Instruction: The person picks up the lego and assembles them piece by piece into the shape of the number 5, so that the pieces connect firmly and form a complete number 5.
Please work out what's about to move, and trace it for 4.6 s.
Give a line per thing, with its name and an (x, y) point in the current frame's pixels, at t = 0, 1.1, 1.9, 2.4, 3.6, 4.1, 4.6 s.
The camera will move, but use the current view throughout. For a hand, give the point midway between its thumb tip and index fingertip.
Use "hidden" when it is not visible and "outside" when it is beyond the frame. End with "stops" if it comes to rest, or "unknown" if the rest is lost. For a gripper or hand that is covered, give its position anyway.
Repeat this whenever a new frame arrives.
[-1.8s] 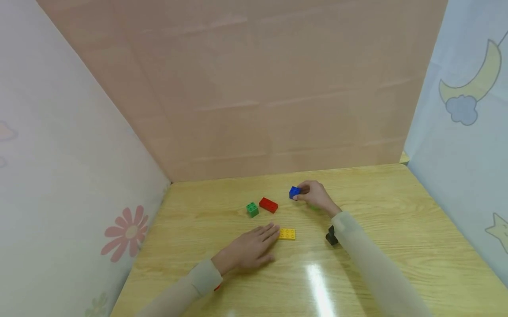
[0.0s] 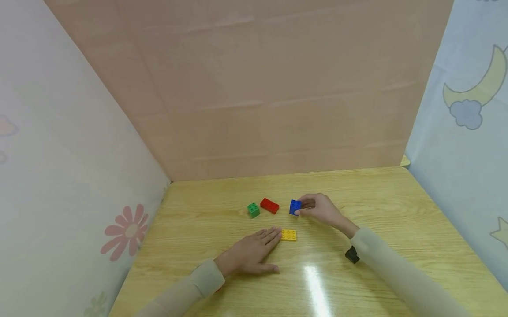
blue square lego brick: (295, 207) (292, 227) (293, 231) stops
right hand: (301, 209) (297, 231) (299, 236) stops

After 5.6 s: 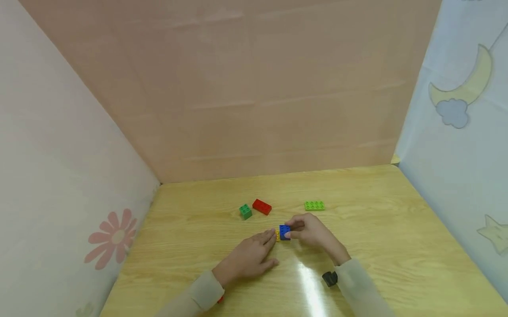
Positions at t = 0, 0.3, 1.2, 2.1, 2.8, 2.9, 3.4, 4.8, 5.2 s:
left hand: (281, 251) (282, 251) (272, 228) (264, 208) (267, 210) (268, 210) (268, 210) (269, 205) (275, 211)

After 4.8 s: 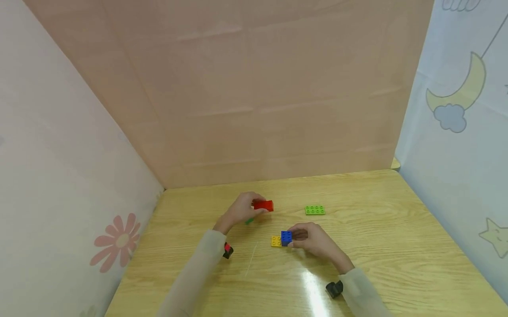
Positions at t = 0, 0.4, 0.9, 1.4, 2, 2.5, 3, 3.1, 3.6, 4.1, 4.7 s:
red rectangular lego brick: (264, 206) (268, 211) (275, 220) (278, 228) (281, 232) stops
left hand: (271, 209) (276, 214) (283, 224) (286, 231) (289, 237) stops

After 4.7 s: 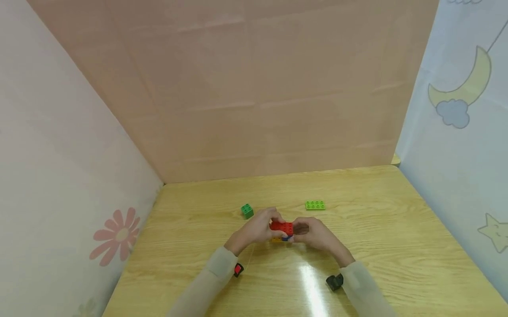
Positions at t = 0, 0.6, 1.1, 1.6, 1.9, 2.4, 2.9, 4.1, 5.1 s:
left hand: (290, 234) (289, 233) (289, 235) (291, 234) (295, 231) (296, 231) (295, 232) (295, 232) (261, 206)

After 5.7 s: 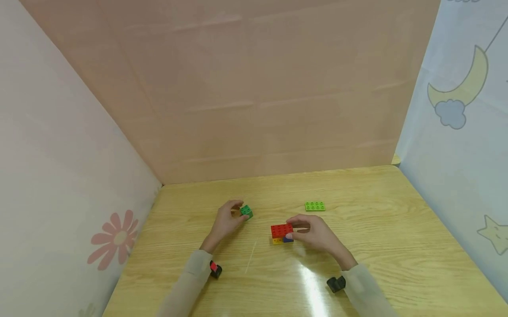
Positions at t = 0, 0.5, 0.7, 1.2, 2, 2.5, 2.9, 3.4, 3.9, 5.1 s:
green square lego brick: (247, 211) (246, 211) (247, 212) (247, 210) (260, 212) (271, 218) (275, 226) stops
left hand: (249, 211) (250, 213) (250, 213) (251, 212) (265, 214) (276, 221) (282, 228) (283, 230) (283, 231) (287, 227)

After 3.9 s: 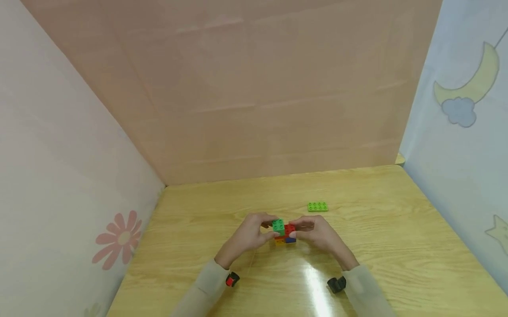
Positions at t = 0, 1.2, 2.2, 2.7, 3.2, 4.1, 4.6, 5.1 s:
right hand: (294, 232) (294, 232) (294, 233) (293, 233) (293, 233) (294, 233) (295, 231) (311, 217)

